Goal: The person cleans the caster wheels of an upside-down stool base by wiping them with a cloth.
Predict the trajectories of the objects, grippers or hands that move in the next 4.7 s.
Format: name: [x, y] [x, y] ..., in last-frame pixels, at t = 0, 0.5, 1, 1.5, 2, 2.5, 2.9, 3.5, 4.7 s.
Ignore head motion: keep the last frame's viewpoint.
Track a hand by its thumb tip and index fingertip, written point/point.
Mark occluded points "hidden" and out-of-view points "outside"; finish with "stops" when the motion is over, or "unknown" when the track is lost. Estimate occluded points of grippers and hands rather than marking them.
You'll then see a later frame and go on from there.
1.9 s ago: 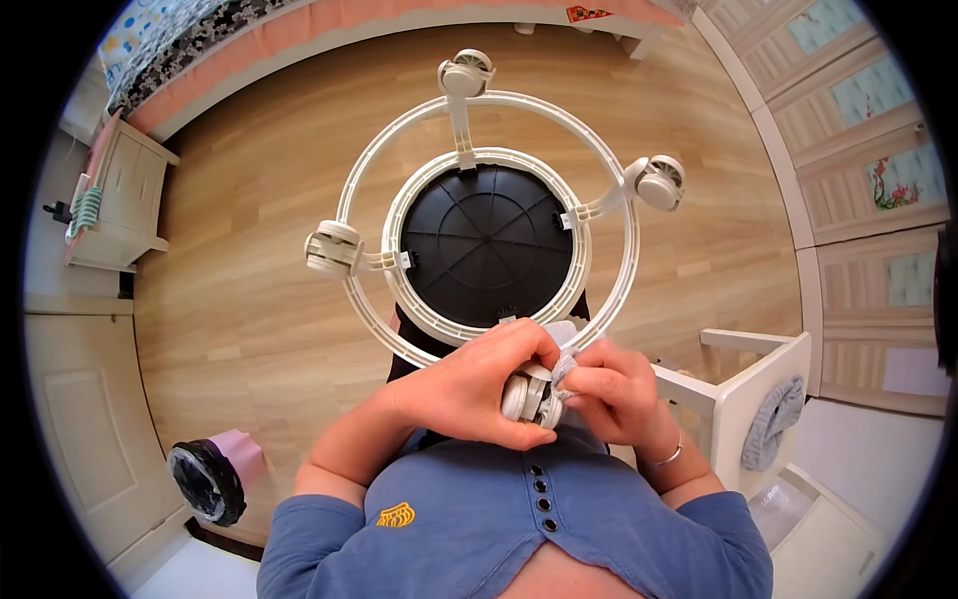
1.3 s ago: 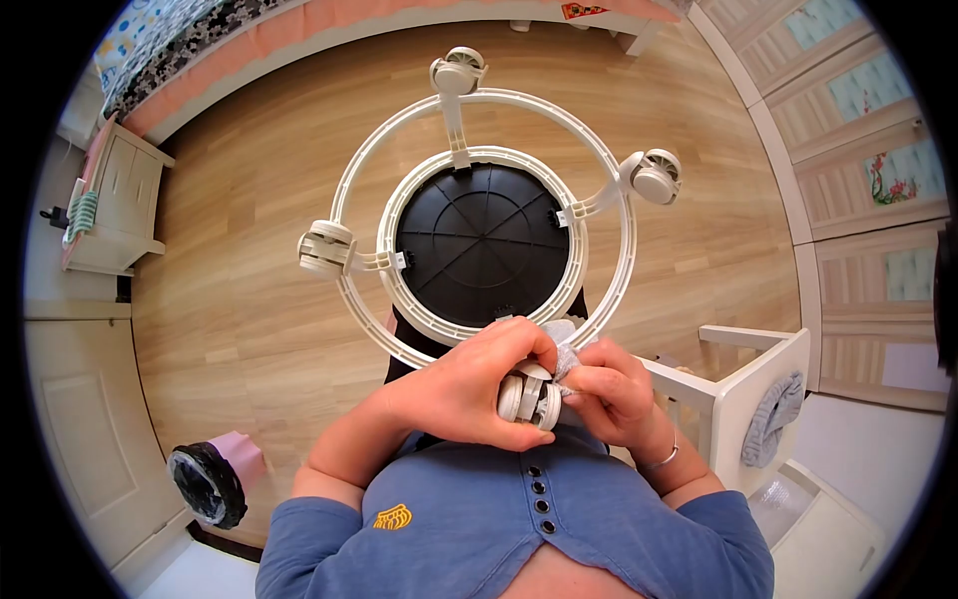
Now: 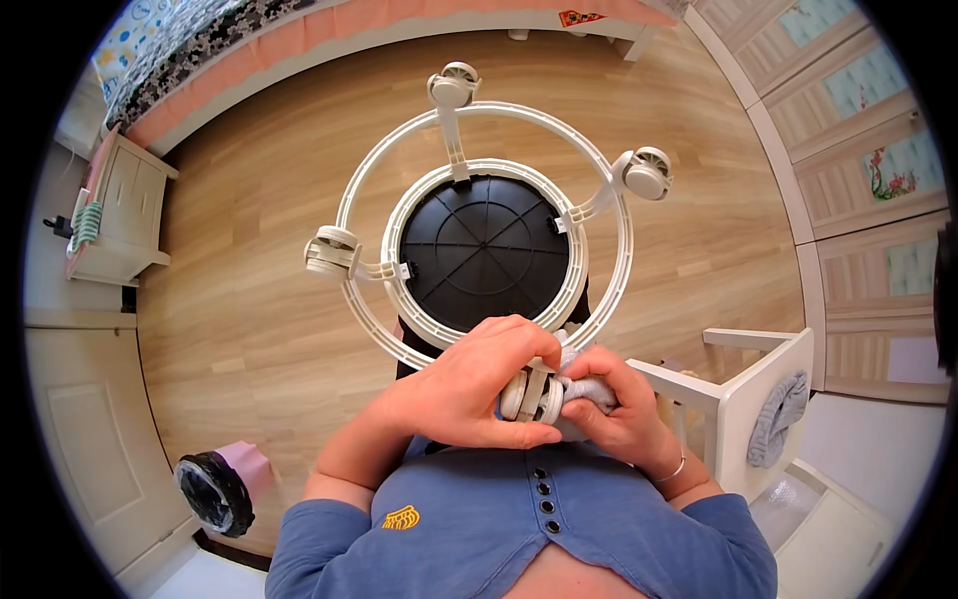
light gray cleaning cloth: [584, 391] [583, 402] [587, 401] [573, 374] [577, 358] [581, 384] [578, 385] [568, 384] [585, 360]
left hand: [546, 434]/[556, 363] [549, 440]/[557, 364] [540, 435]/[559, 383] [541, 439]/[565, 361] [545, 438]/[557, 363] [549, 435]/[553, 357] [552, 439]/[560, 364] [547, 427]/[561, 363] [557, 419]/[566, 351]
right hand: [553, 420]/[564, 380] [546, 429]/[557, 388] [575, 426]/[586, 380] [552, 437]/[563, 400] [557, 416]/[567, 383] [568, 404]/[570, 378] [557, 434]/[562, 399] [569, 436]/[563, 404] [575, 395]/[577, 373]

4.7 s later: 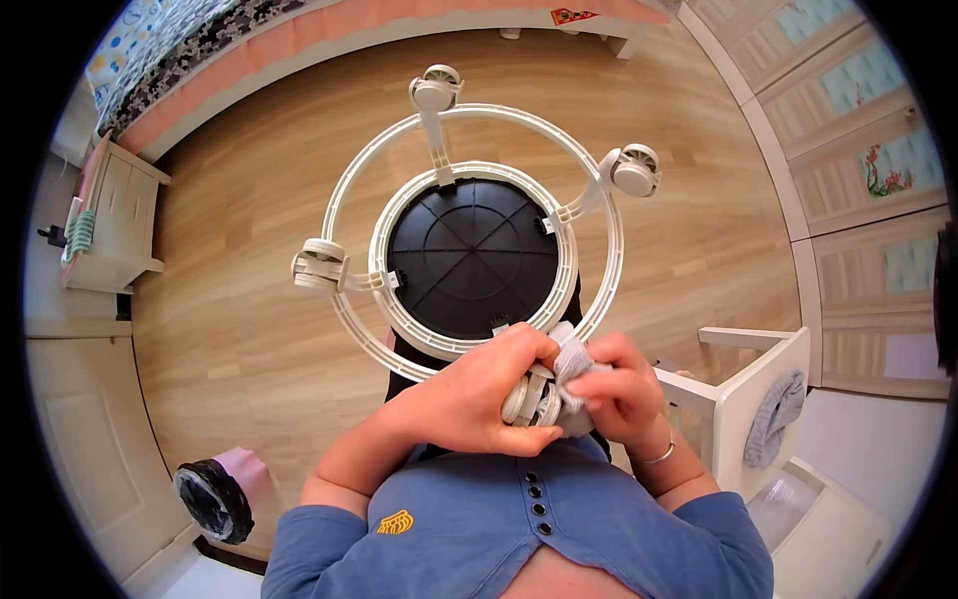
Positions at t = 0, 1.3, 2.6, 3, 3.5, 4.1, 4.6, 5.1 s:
light gray cleaning cloth: [575, 373] [572, 356] [569, 380] [560, 383] [561, 370] [557, 374] [594, 377] [596, 380]
right hand: [566, 408]/[567, 387] [566, 398]/[566, 386] [564, 409]/[562, 394] [552, 431]/[550, 415] [561, 410]/[555, 401] [551, 431]/[550, 422] [639, 324]/[593, 319] [643, 350]/[603, 324]

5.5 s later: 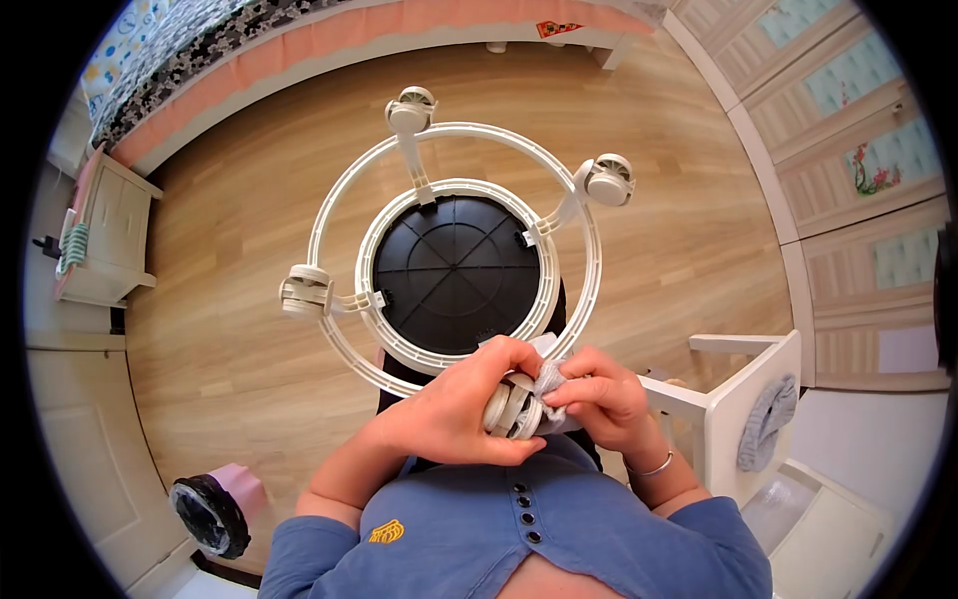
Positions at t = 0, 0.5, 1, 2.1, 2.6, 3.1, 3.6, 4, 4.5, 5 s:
light gray cleaning cloth: [552, 388] [551, 407] [555, 404] [566, 370] [591, 362] [566, 369] [576, 365] [562, 368] [559, 373] [572, 385]
left hand: [527, 444]/[537, 368] [528, 443]/[531, 384] [502, 444]/[518, 396] [509, 458]/[503, 393] [512, 418]/[511, 374] [532, 403]/[518, 339] [537, 405]/[524, 328] [539, 406]/[526, 342] [538, 404]/[527, 343] [538, 411]/[534, 343]
right hand: [558, 406]/[547, 398] [545, 414]/[538, 401] [558, 420]/[549, 397] [588, 370]/[588, 356] [628, 350]/[622, 329] [572, 383]/[569, 360] [606, 359]/[595, 339] [544, 390]/[554, 357] [538, 392]/[540, 366] [601, 325]/[582, 323]

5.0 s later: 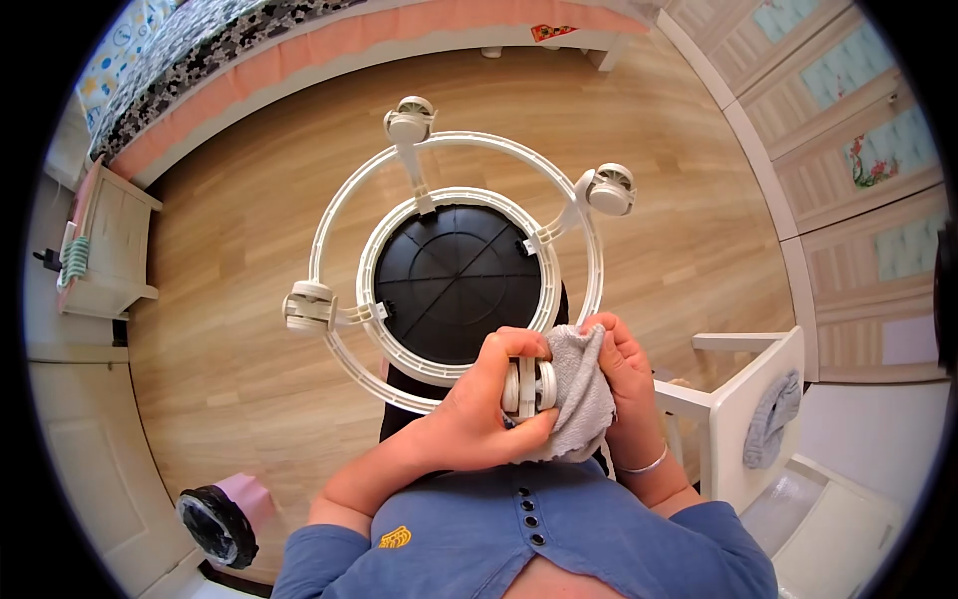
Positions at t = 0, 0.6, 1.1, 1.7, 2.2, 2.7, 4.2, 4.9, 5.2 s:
light gray cleaning cloth: [576, 392] [611, 372] [570, 319] [564, 308] [564, 316] [557, 318] [556, 318] [556, 323] [562, 333]
right hand: [604, 332]/[585, 330] [682, 315]/[655, 327] [587, 384]/[583, 365] [546, 403]/[555, 348] [567, 344]/[561, 343] [550, 406]/[546, 387] [547, 407]/[561, 391] [560, 393]/[552, 378] [578, 375]/[565, 364]

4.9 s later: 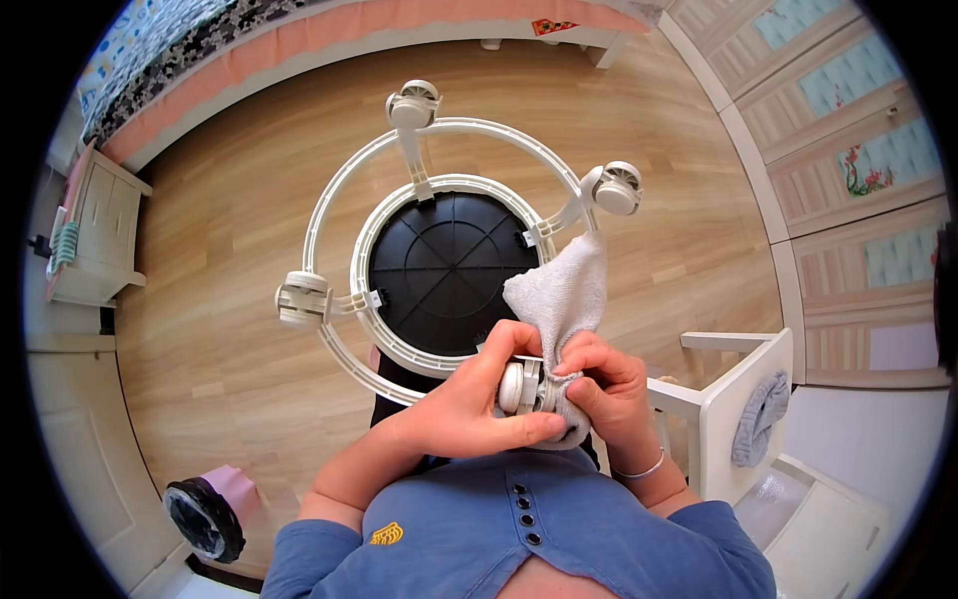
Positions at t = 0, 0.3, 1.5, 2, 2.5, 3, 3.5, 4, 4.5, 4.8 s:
white wheeled stool with black seat: [454, 270] [453, 269] [455, 269] [458, 268] [453, 269] [457, 268] [458, 266] [466, 268] [500, 259] [495, 258]
light gray cleaning cloth: [561, 314] [567, 325] [572, 335] [573, 334] [566, 321] [569, 313] [569, 313] [573, 330] [582, 309] [581, 307]
left hand: [548, 426]/[539, 354] [550, 424]/[543, 351] [549, 420]/[541, 353] [554, 423]/[548, 353] [544, 428]/[544, 344] [544, 424]/[540, 349] [541, 422]/[547, 343] [535, 418]/[537, 344] [531, 413]/[529, 351] [555, 446]/[519, 334]
right hand: [564, 385]/[556, 370] [583, 367]/[570, 356] [591, 334]/[585, 330] [596, 337]/[588, 331] [542, 403]/[549, 383] [566, 362]/[563, 348] [547, 401]/[548, 373] [599, 341]/[585, 332] [551, 401]/[547, 361] [550, 380]/[548, 366]

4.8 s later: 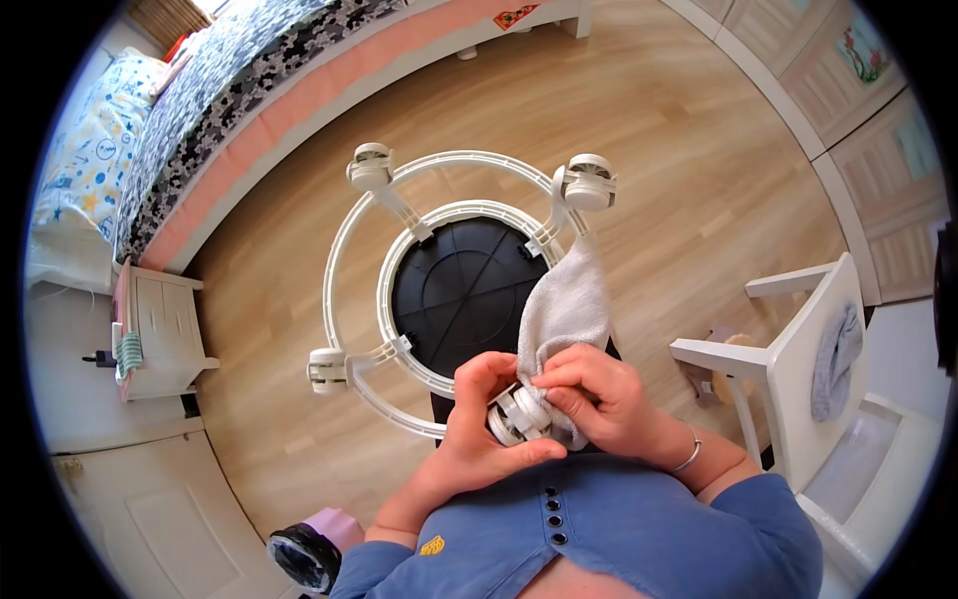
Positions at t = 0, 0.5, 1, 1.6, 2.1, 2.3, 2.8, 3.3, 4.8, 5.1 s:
white wheeled stool with black seat: [467, 294] [449, 306] [445, 306] [439, 311] [388, 357] [392, 355] [380, 361] [401, 335] [368, 359] [368, 362]
light gray cleaning cloth: [564, 317] [545, 343] [526, 326] [682, 287] [567, 315] [600, 343] [589, 411] [577, 438] [465, 387] [524, 373]
left hand: [564, 461]/[509, 358] [547, 447]/[503, 373] [546, 444]/[510, 375] [535, 455]/[522, 391] [415, 483]/[416, 433] [411, 488]/[420, 441] [350, 451]/[361, 420] [434, 415]/[395, 355] [493, 449]/[505, 420] [486, 492]/[503, 431]
right hand: [546, 397]/[540, 385] [582, 373]/[567, 360] [519, 444]/[518, 425] [791, 215]/[759, 220] [589, 215]/[557, 207] [610, 260]/[588, 239] [595, 390]/[588, 309] [572, 425]/[560, 340] [517, 378]/[501, 367] [613, 325]/[558, 322]

